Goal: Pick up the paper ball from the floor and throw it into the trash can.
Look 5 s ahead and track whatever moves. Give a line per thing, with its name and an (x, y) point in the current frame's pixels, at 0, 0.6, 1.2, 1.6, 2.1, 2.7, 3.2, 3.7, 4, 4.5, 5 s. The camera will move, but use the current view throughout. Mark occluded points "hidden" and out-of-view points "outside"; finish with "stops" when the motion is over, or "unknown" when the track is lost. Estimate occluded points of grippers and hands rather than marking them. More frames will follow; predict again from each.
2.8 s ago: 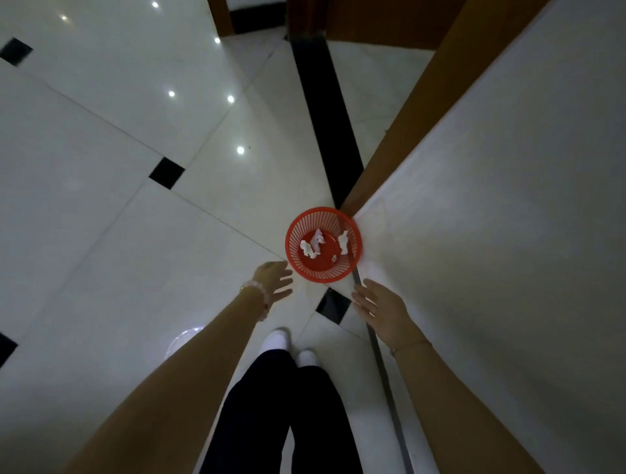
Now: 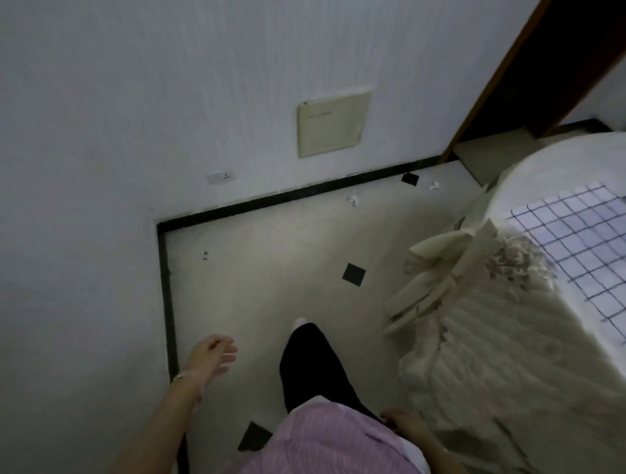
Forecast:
crumpled white paper ball: (353, 200) (353, 200) (353, 200) (353, 200) (366, 196) (380, 190) (384, 188) (391, 175) (396, 167) (439, 89) (455, 72)
crumpled white paper ball: (434, 186) (434, 186) (434, 186) (434, 186) (434, 186) (436, 181) (434, 186) (435, 192) (449, 185) (500, 134) (523, 126)

